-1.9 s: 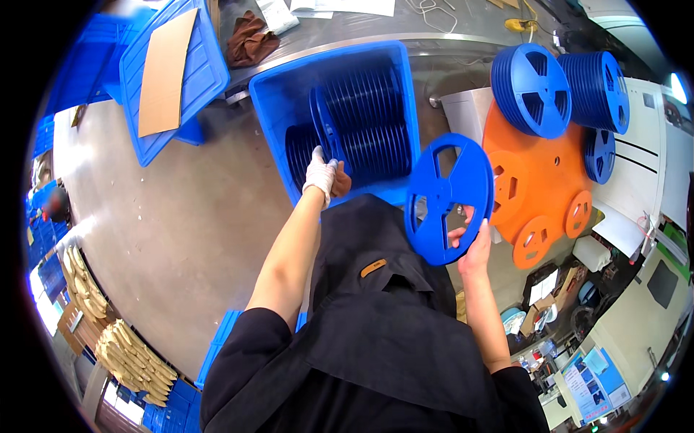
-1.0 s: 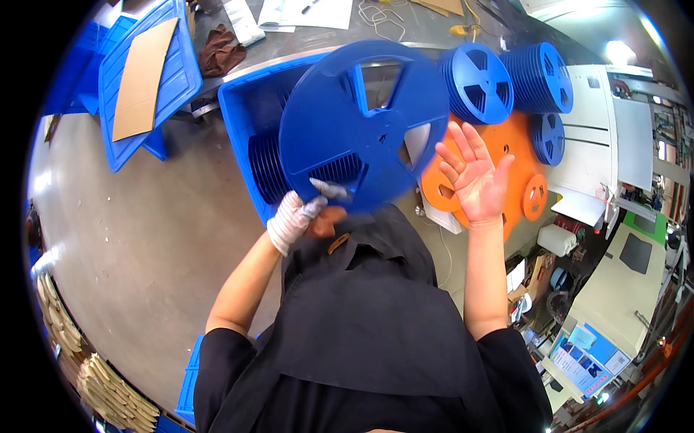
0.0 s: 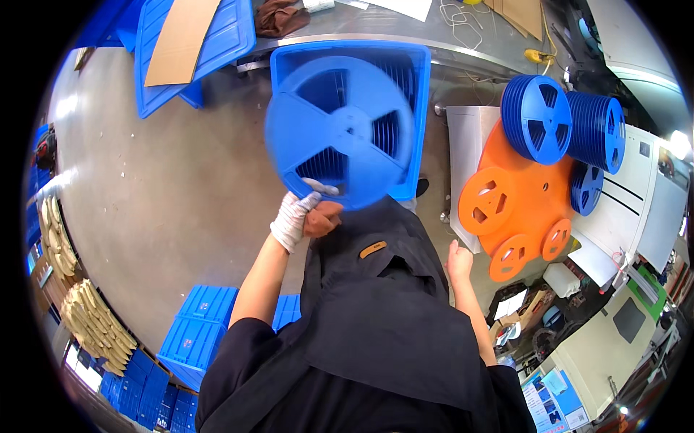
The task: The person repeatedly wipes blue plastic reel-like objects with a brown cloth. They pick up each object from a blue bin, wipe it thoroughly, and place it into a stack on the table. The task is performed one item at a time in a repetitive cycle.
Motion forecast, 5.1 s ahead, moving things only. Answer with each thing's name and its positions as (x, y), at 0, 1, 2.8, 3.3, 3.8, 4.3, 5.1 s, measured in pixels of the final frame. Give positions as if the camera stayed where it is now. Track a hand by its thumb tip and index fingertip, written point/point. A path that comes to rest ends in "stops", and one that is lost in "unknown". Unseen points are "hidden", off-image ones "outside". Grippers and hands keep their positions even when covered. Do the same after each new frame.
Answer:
brown wiping cloth: (322, 220) (341, 167) (378, 181) (301, 175) (368, 186) (265, 224) (292, 272)
blue plastic reel: (345, 131) (335, 108) hidden hidden hidden hidden hidden
stack of blue plastic reels: (537, 119) (537, 119) (407, 210) (409, 227) (412, 237) (445, 230) (471, 247)
blue plastic reel: (547, 118) (547, 118) (405, 204) (397, 218) (403, 231) (439, 226) (372, 204)
left hand: (320, 195)/(322, 188) (346, 150)/(328, 136) (413, 236)/(442, 214) (361, 189)/(378, 171) (396, 263)/(435, 253) (327, 242)/(360, 223) (297, 248)/(315, 233)
right hand: (453, 241)/(447, 259) (448, 233)/(445, 241) (499, 287)/(477, 273) (485, 304)/(466, 277) (471, 326)/(455, 305) (524, 306)/(505, 288) (521, 270)/(504, 266)

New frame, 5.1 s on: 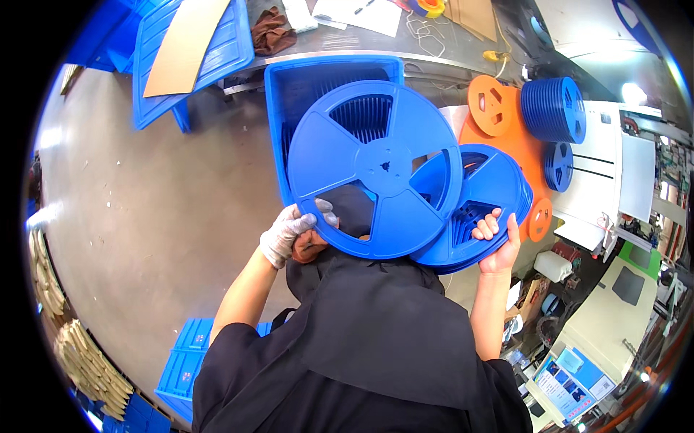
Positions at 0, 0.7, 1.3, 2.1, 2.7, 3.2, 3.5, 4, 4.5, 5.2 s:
brown wiping cloth: (308, 246) (291, 181) (323, 172) (361, 224) (324, 228) (305, 186) (317, 171) (352, 164) (333, 181) (325, 225)
stack of blue plastic reels: (466, 208) (467, 209) (476, 209) (494, 215) (471, 221) (471, 224) (471, 224) (478, 201) (469, 202) (468, 212)
blue plastic reel: (380, 168) (291, 129) (321, 117) hidden hidden hidden hidden hidden hidden hidden
blue plastic reel: (462, 201) (462, 202) (469, 205) (436, 165) (376, 157) (296, 124) (308, 128) hidden hidden hidden
blue plastic reel: hidden hidden hidden (487, 212) (467, 213) (467, 216) (468, 216) (478, 196) (465, 192) (395, 154)
left hand: (313, 218)/(326, 208) (290, 158)/(292, 152) (326, 161)/(324, 142) (365, 208)/(370, 212) (329, 200)/(333, 195) (296, 154)/(295, 151) (312, 153)/(309, 147) (384, 202)/(416, 203) (374, 215)/(393, 206) (330, 195)/(338, 191)
right hand: (515, 214)/(500, 212) (510, 224)/(498, 221) (524, 237)/(509, 231) (536, 228)/(512, 213) (518, 233)/(503, 225) (512, 236)/(500, 230) (511, 237)/(498, 231) (544, 257)/(526, 251) (551, 244)/(522, 222) (510, 214)/(490, 211)

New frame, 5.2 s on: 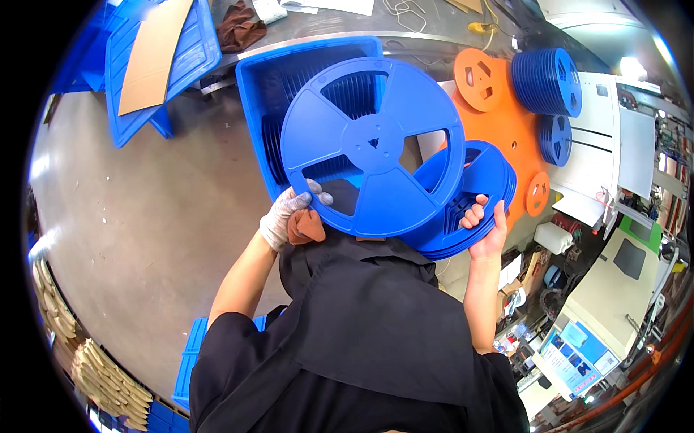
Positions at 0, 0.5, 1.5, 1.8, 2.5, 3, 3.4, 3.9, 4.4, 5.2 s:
brown wiping cloth: (306, 226) (282, 198) (307, 154) (346, 160) (320, 224) (308, 228) (270, 197) (289, 160) (288, 150) (327, 170)
stack of blue plastic reels: (458, 199) (454, 199) (465, 178) (462, 180) (476, 214) (460, 212) (456, 211) (453, 210) (478, 179) (460, 184)
blue plastic reel: (373, 145) (276, 130) hidden hidden hidden hidden hidden hidden hidden hidden
blue plastic reel: (453, 193) (450, 192) (465, 173) (460, 176) (388, 149) (367, 146) (271, 132) (279, 118) hidden hidden
blue plastic reel: hidden hidden hidden hidden (471, 211) (457, 207) (452, 206) (450, 205) (475, 177) (457, 180)
left hand: (308, 195)/(316, 189) (274, 168)/(274, 162) (353, 180)/(385, 175) (361, 191)/(382, 186) (324, 197)/(331, 185) (309, 201)/(315, 189) (265, 174)/(262, 166) (285, 139)/(281, 133) (321, 145)/(323, 112) (368, 193)/(381, 181)
right hand: (503, 200)/(481, 198) (498, 200)/(480, 200) (546, 237)/(525, 234) (550, 239)/(526, 235) (497, 205)/(477, 209) (502, 210)/(478, 212) (499, 213)/(473, 213) (495, 219)/(471, 217) (531, 239)/(511, 226) (541, 231)/(517, 203)

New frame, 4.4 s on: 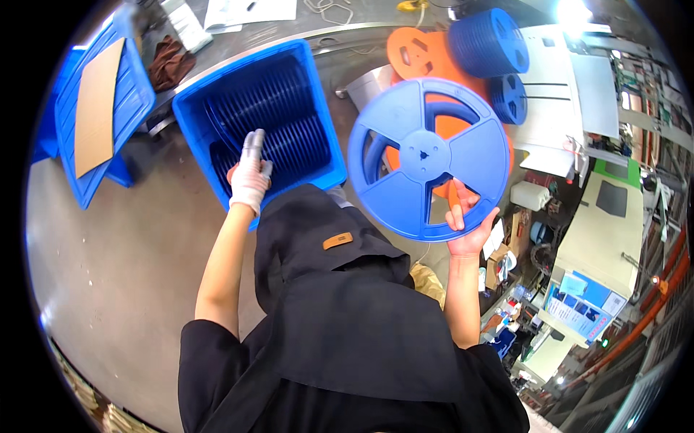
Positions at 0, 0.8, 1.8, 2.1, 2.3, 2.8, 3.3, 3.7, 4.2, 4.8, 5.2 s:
brown wiping cloth: (233, 174) (271, 186) (260, 234) (240, 208) (239, 195) (251, 184) (265, 161) (297, 242) (266, 255) (235, 213) (242, 192)
stack of blue plastic reels: (428, 158) (410, 168) hidden hidden hidden hidden hidden hidden hidden hidden hidden
blue plastic reel: (425, 157) (404, 166) (247, 149) (205, 162) (212, 150) hidden hidden hidden hidden hidden hidden
blue plastic reel: hidden hidden (404, 185) (408, 188) (406, 188) (421, 155) (392, 157) (347, 150) (309, 157) (199, 164) (212, 147)
left hand: (265, 162)/(259, 128) (317, 200)/(326, 185) (250, 204)/(250, 201) (227, 191)/(226, 189) (224, 176)/(225, 175) (255, 174)/(239, 145) (297, 180)/(320, 167) (302, 208)/(306, 208) (254, 217)/(270, 208) (217, 191)/(221, 192) (228, 169)/(228, 168)
right hand: (499, 207)/(473, 199) (507, 196)/(474, 173) (448, 177)/(427, 179) (453, 183)/(430, 183) (451, 185)/(428, 184) (496, 205)/(471, 197) (490, 190)/(463, 191) (496, 187)/(457, 163) (471, 188)/(447, 174) (455, 196)/(432, 186) (455, 207)/(433, 197)

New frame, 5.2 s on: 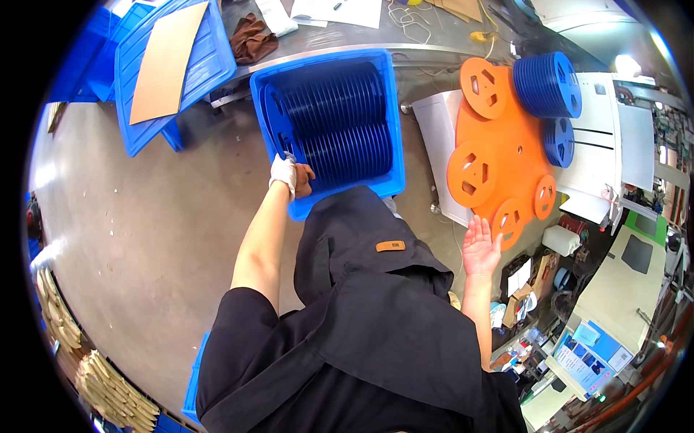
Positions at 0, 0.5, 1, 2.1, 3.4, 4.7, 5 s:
brown wiping cloth: (303, 180) (307, 230) (308, 198) hidden (310, 229) hidden hidden
stack of blue plastic reels: (558, 84) (558, 84) (558, 84) (554, 92) (465, 175) stops
blue plastic reel: hidden (574, 90) (574, 90) (563, 90) (475, 177) stops
left hand: (294, 155)/(294, 154) (311, 213)/(311, 214) (304, 178)/(305, 183) (361, 186)/(347, 183) (309, 223)/(303, 213) (339, 223)/(332, 213) (332, 227)/(324, 226)
right hand: (504, 234)/(486, 221) (483, 225)/(472, 223) (459, 175)/(456, 178) (526, 75)/(529, 77) (433, 199)/(437, 192) stops

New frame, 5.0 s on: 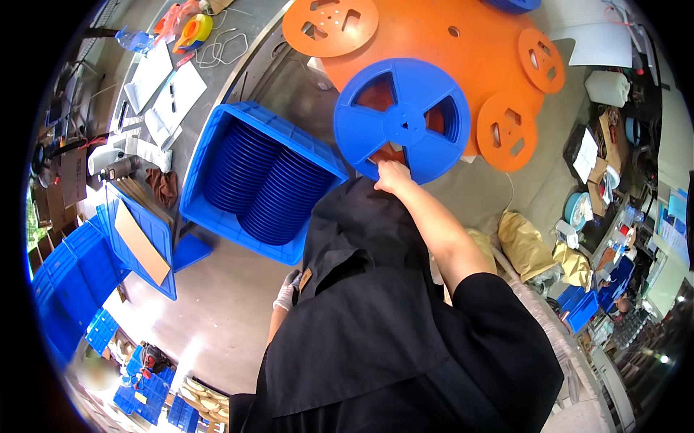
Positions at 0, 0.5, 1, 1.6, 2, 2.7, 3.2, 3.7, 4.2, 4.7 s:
brown wiping cloth: hidden hidden (172, 278) (255, 287) (270, 306) (276, 318) (258, 267) (260, 248) (231, 258) (233, 280)
stack of blue plastic reels: (402, 122) (393, 107) (259, 256) (267, 258) (257, 283) (335, 227) (335, 231) (338, 235) (295, 223) (302, 243)
blue plastic reel: (403, 123) (399, 100) (257, 255) (260, 252) (241, 304) (204, 290) (205, 260) (211, 240) hidden hidden
blue plastic reel: hidden hidden hidden hidden hidden (329, 212) (325, 225) (325, 232) (278, 232) (274, 256)
left hand: (298, 275)/(299, 272) (285, 270)/(290, 271) (219, 286)/(198, 272) (273, 302)/(257, 290) (307, 306)/(294, 295) (248, 308)/(248, 295) (240, 259)/(238, 255) (240, 242)/(236, 237) (267, 257)/(258, 240) (262, 280)/(261, 271)
right hand: (378, 187)/(382, 172) (382, 144)/(382, 123) (354, 281)/(341, 262) (330, 258)/(327, 250) (278, 233)/(279, 239) (374, 182)/(353, 194) (371, 227)/(356, 230) (369, 248)/(352, 245) (366, 312)/(343, 288) (370, 275)/(323, 254)

